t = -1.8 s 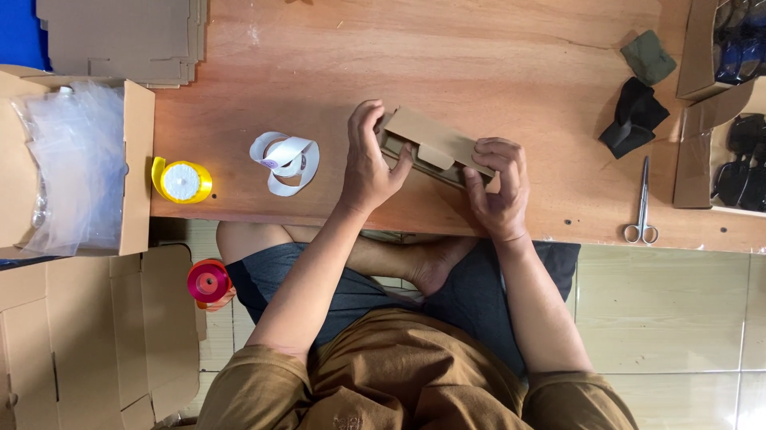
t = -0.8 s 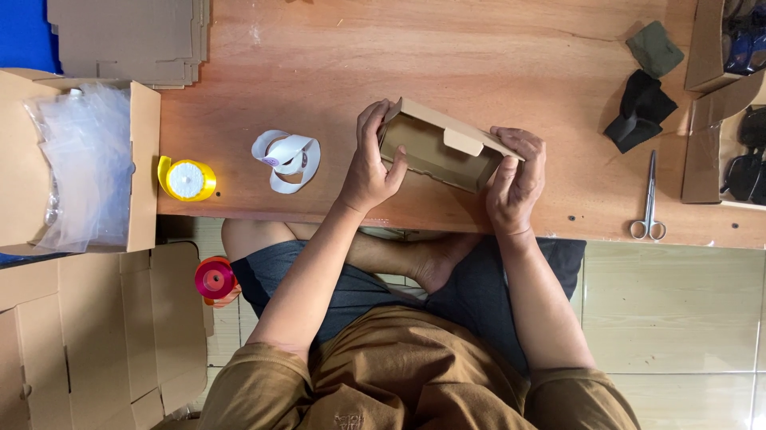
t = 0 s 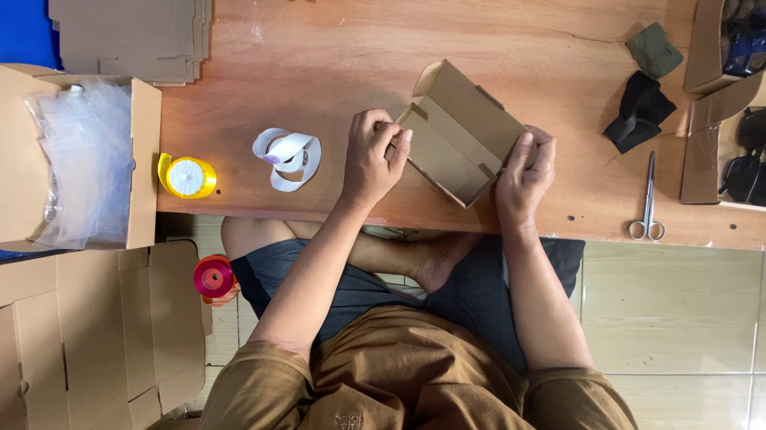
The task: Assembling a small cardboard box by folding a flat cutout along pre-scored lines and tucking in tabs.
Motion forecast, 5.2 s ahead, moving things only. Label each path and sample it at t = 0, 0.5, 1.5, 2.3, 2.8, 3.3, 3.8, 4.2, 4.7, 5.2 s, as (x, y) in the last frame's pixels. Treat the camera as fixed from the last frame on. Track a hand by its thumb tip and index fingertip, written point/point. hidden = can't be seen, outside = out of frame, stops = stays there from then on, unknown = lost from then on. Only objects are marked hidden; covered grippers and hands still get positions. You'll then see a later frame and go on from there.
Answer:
small brown cardboard box: (458, 137) (460, 140) (447, 121) (451, 122) (456, 116) (465, 116) (459, 119) (445, 123) (448, 111) (442, 108)
left hand: (411, 133)/(399, 138) (435, 172)/(424, 131) (431, 158)/(423, 154) (421, 150)/(416, 153) (429, 150)/(420, 139) (422, 148)/(404, 109) (405, 138)/(400, 111) (386, 116)/(386, 94) (380, 104)/(391, 83) (399, 122)/(409, 124)
right hand: (528, 138)/(519, 133) (529, 136)/(530, 122) (438, 162)/(445, 153) (442, 159)/(450, 159) (441, 158)/(454, 156) (446, 158)/(454, 160) (445, 156)/(449, 153) (454, 167)/(465, 174) (467, 143)/(469, 137) (458, 143)/(463, 133)

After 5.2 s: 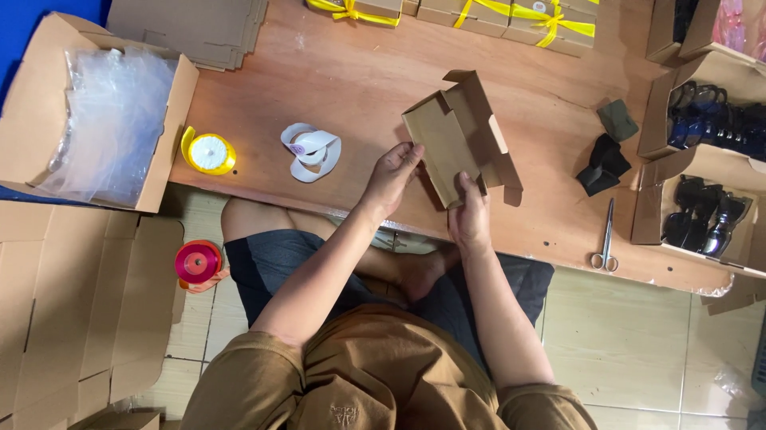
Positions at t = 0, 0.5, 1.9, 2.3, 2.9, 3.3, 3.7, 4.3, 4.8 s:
small brown cardboard box: (457, 141) (447, 153) (419, 190) (426, 197) (427, 201) (429, 202) stops
left hand: (421, 145)/(427, 149) (418, 148)/(421, 153) (417, 158)/(410, 164) (420, 157)/(410, 168) (420, 161)/(414, 166) (411, 173)/(415, 166) (401, 178)/(414, 168) stops
right hand: (464, 174)/(469, 166) (463, 176)/(470, 163) (434, 194)/(427, 182) (417, 208)/(416, 182) (413, 219)/(416, 186) (413, 221)/(417, 186) (422, 217)/(427, 176) (428, 201)/(430, 166) (430, 197)/(429, 168)

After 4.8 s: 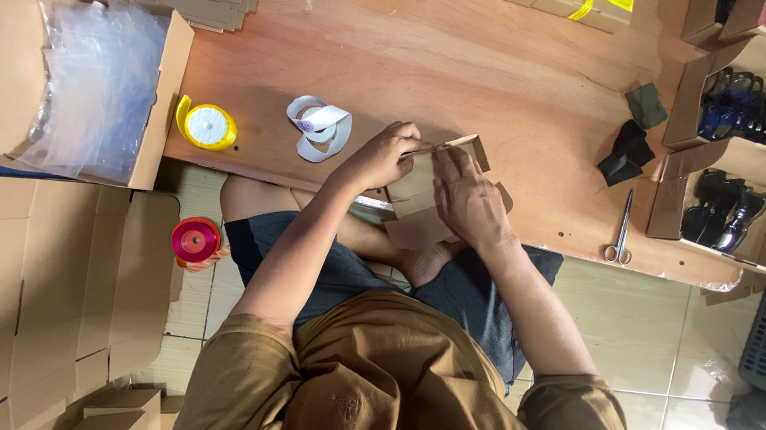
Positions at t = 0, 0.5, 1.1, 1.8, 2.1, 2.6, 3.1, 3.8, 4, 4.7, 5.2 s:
right hand: (438, 183)/(439, 151) (452, 180)/(451, 169) (444, 164)/(444, 155) (440, 164)/(444, 158) (438, 165)/(443, 158) (432, 167)/(434, 162) (453, 167)/(450, 159) (450, 171)/(446, 169) (453, 170)/(444, 166) (445, 168)/(443, 160) (444, 171)/(439, 159)

